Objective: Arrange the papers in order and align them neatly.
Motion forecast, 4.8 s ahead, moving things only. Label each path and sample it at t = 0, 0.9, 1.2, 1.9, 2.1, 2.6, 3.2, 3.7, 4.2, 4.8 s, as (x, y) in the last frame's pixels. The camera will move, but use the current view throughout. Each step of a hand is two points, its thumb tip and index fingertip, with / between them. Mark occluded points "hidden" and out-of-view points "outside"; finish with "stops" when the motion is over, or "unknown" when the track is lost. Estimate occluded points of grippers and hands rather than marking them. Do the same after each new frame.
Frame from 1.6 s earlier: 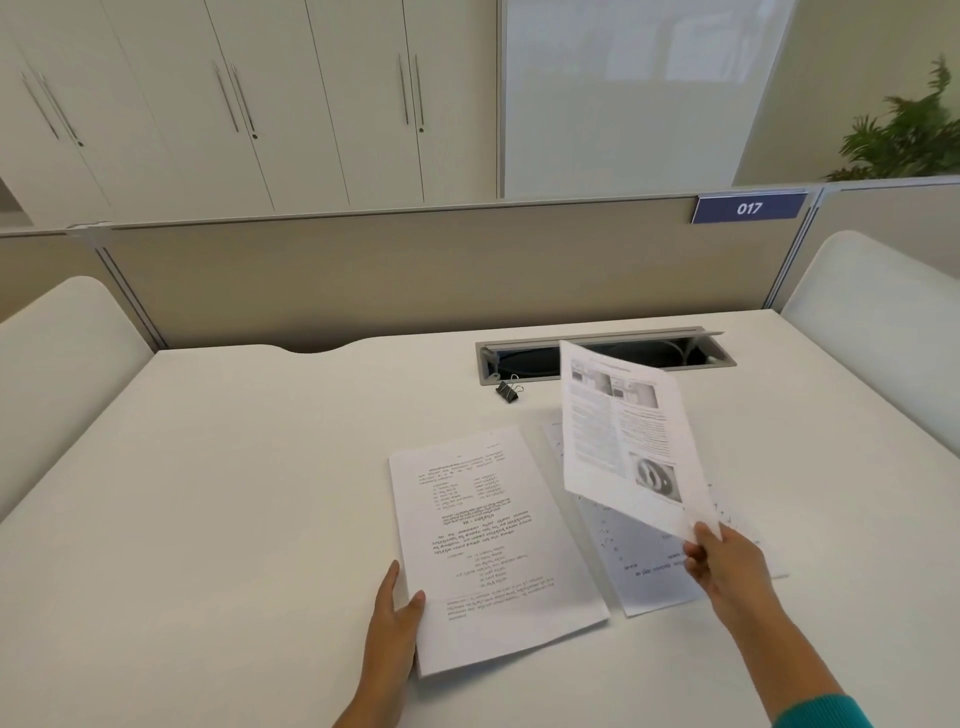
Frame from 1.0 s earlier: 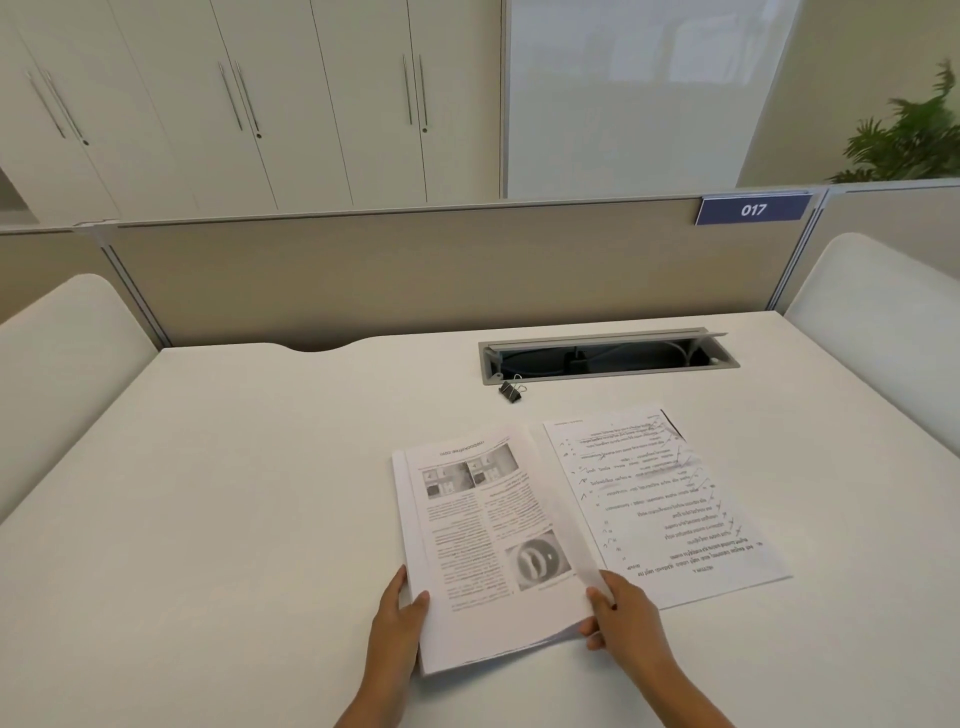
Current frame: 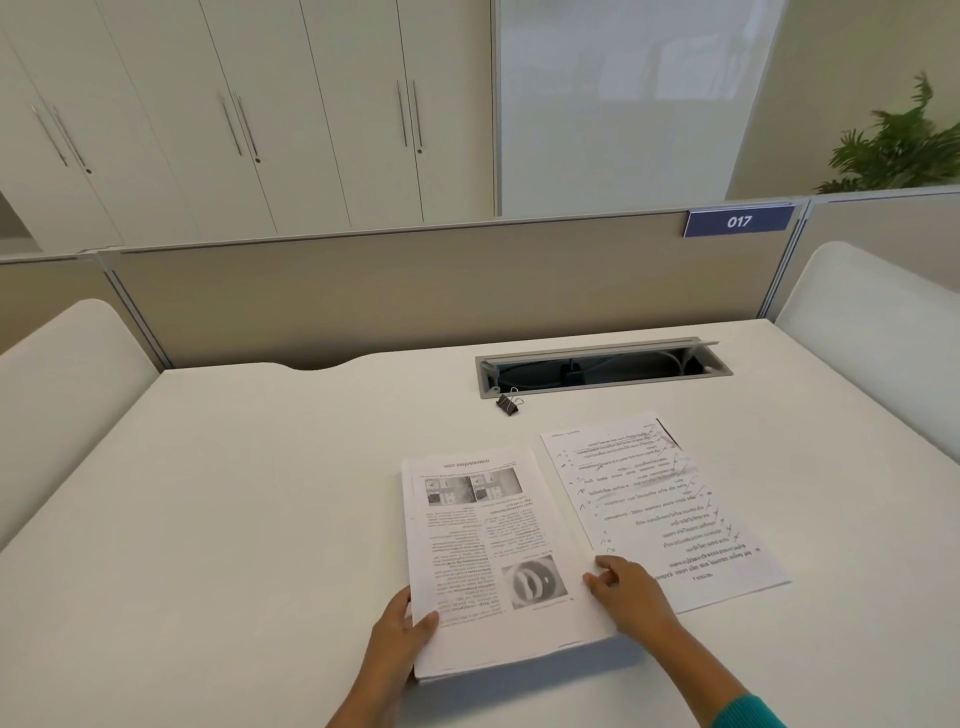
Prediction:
stack of printed papers: (498, 561) (500, 499) (491, 515) (488, 573) (488, 573) (488, 573) (488, 575) (488, 575) (484, 583) (491, 575)
printed sheet with photos: (499, 555) (503, 502) (493, 515) (489, 570) (491, 571) (491, 573) (491, 574) (491, 573) (490, 576) hidden
text sheet with check marks: (655, 507) (655, 507) (655, 507) (643, 508) (644, 507) (645, 507) (663, 489) (714, 475) (586, 476) (503, 565)
left hand: (437, 619)/(431, 588) (456, 574)/(449, 548) (457, 584)/(452, 567) (450, 614)/(448, 597) (452, 614)/(449, 596) (452, 617)/(449, 598) (453, 617)/(448, 599) (453, 616)/(450, 598) (454, 617)/(448, 596) (446, 601)/(439, 580)
right hand: (586, 572)/(591, 560) (579, 558)/(572, 521) (588, 555)/(582, 539) (712, 558)/(774, 557) (712, 557)/(763, 548) (714, 557)/(756, 539) (754, 549)/(757, 582) (790, 516)/(789, 506) (665, 539)/(667, 525) (588, 595)/(600, 550)

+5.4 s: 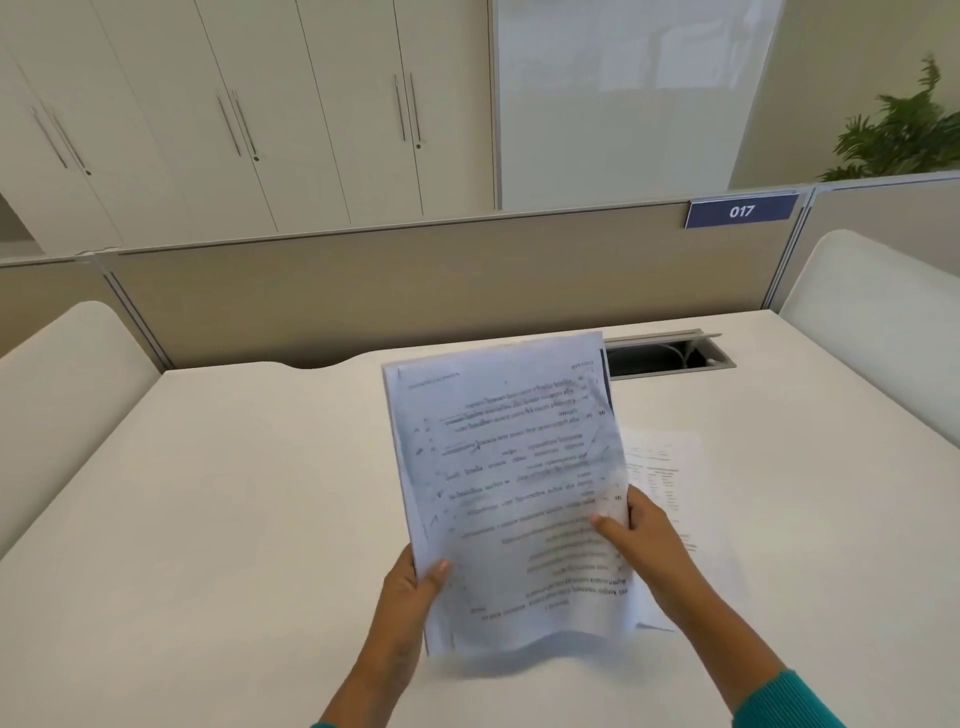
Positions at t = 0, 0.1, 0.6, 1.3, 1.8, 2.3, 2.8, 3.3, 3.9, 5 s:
stack of printed papers: (510, 498) (503, 473) (510, 503) (513, 509) (526, 535) (510, 571) (514, 577) (513, 575) (515, 577) (529, 520)
text sheet with check marks: (513, 498) (506, 478) (510, 507) (513, 516) (526, 543) (513, 571) (515, 574) (515, 574) hidden hidden
printed sheet with tables: (675, 503) (675, 503) (675, 503) (675, 503) (675, 503) (675, 503) (720, 510) (659, 511) (523, 557) (528, 533)
left hand: (455, 557)/(450, 527) (447, 553)/(447, 521) (463, 551)/(465, 519) (467, 545)/(468, 509) (476, 579)/(479, 565) (471, 604)/(465, 582) (468, 615)/(466, 596) (469, 615)/(466, 596) (456, 583)/(460, 587) (479, 552)/(476, 508)
right hand: (588, 512)/(585, 490) (580, 509)/(581, 483) (556, 535)/(558, 507) (576, 526)/(577, 493) (571, 577)/(578, 552) (593, 554)/(589, 567) (623, 563)/(675, 526) (625, 553)/(624, 520) (465, 657)/(476, 603) (585, 532)/(587, 498)

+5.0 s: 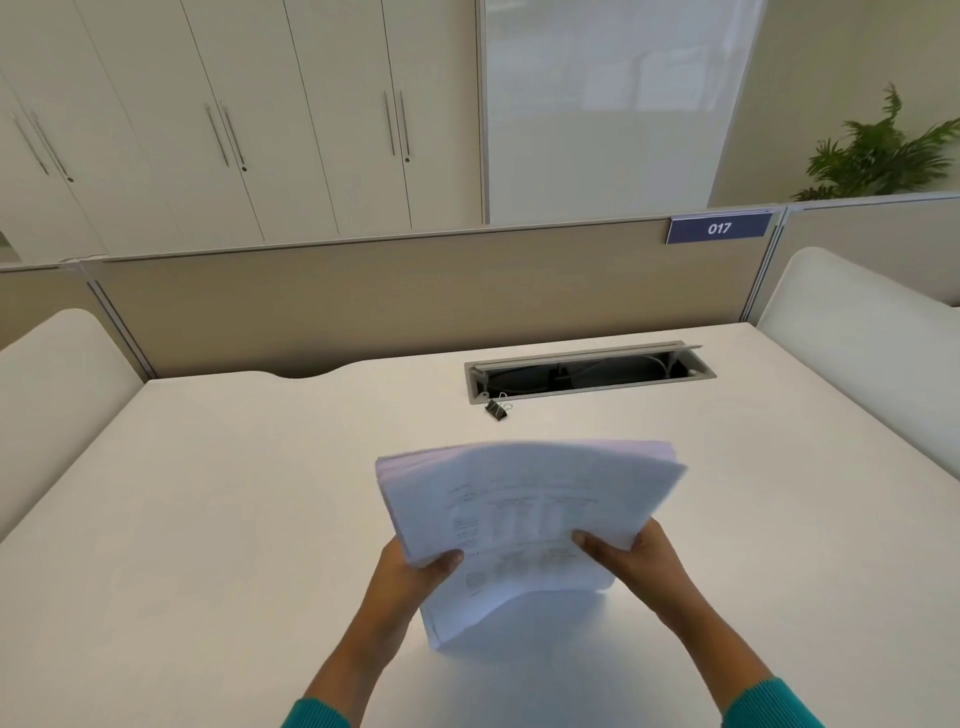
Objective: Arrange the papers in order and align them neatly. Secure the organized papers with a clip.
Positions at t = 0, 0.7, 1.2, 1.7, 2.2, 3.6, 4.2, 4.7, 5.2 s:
stack of printed papers: (518, 525) (523, 554) (521, 568) (519, 580) (507, 502) (510, 543) (504, 573) (503, 555) (502, 552)
printed sheet with tables: (518, 530) (505, 569) (497, 594) (490, 614) (508, 500) (510, 536) (500, 553) (497, 526) (496, 521)
left hand: (468, 557)/(465, 514) (469, 574)/(473, 547) unknown
right hand: (571, 536)/(573, 503) (560, 570)/(565, 545) unknown

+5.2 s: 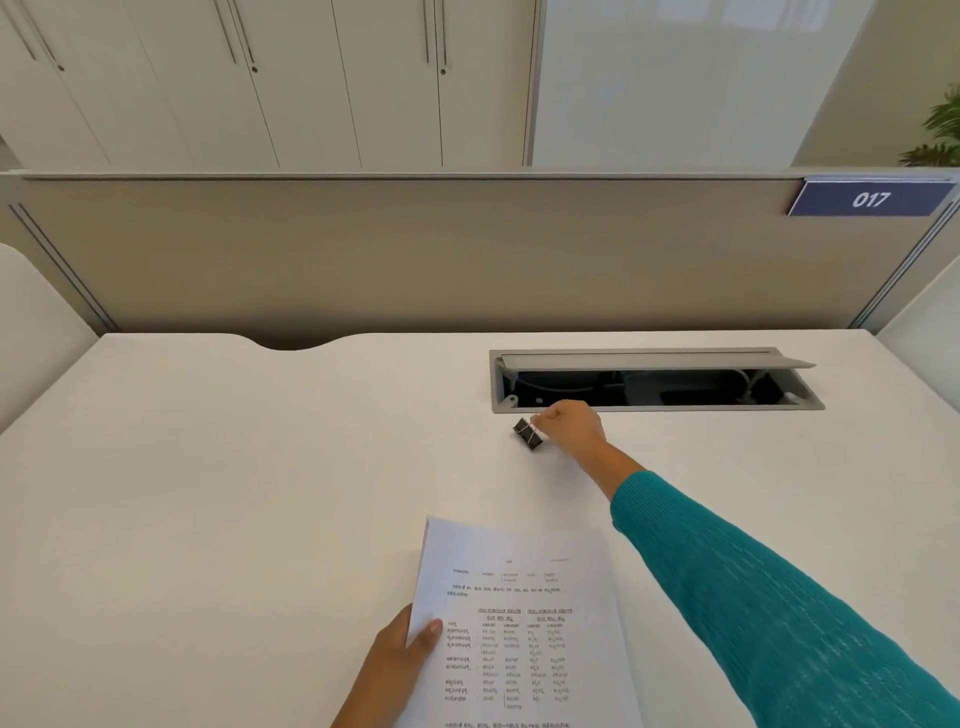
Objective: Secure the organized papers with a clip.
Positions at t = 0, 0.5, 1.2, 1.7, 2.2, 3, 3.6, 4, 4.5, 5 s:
stack of printed papers: (521, 653) (520, 663) (521, 690) (521, 699) (521, 698) (522, 712) (522, 714) (521, 718) (503, 637) (453, 589)
printed sheet with tables: (521, 653) (520, 663) (521, 690) (521, 699) (521, 698) (522, 712) (522, 714) (521, 718) (503, 637) (453, 589)
black binder clip: (528, 434) (523, 537) (559, 572) (562, 562) (561, 566) (489, 529) (462, 551) (463, 547) (407, 470) (393, 461)
left hand: (437, 616)/(441, 602) (441, 616)/(443, 602) (441, 624)/(450, 610) (440, 623)/(448, 606) (438, 623)/(450, 609) (441, 628)/(457, 621) (439, 630)/(456, 619) (439, 631)/(454, 614) (412, 551)/(420, 533) (358, 623)/(356, 601)
right hand: (533, 415)/(543, 432) (513, 522)/(529, 520) (550, 583)/(563, 536) (557, 566)/(567, 526) (554, 559)/(564, 523) (507, 517)/(497, 488) (473, 527)/(459, 500) (518, 545)/(527, 450) outside/(587, 665) (548, 691)/(545, 637)

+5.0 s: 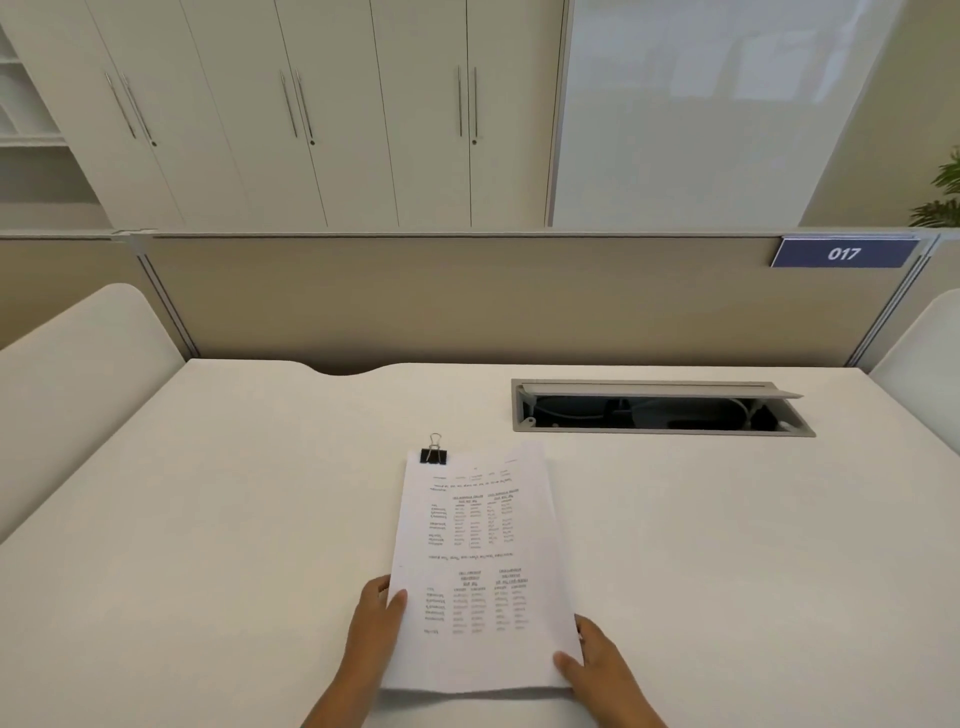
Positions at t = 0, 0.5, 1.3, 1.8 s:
stack of printed papers: (478, 561) (441, 506) (442, 496) (443, 498)
printed sheet with tables: (478, 561) (441, 506) (442, 496) (443, 498)
black binder clip: (434, 455) (403, 423) (411, 413) (411, 415)
left hand: (398, 594)/(395, 579) (368, 587)/(358, 558) (365, 564)/(348, 536) (403, 615)/(382, 556)
right hand: (557, 658)/(556, 618) (514, 569)/(517, 542) (499, 567)/(515, 547) (538, 649)/(560, 609)

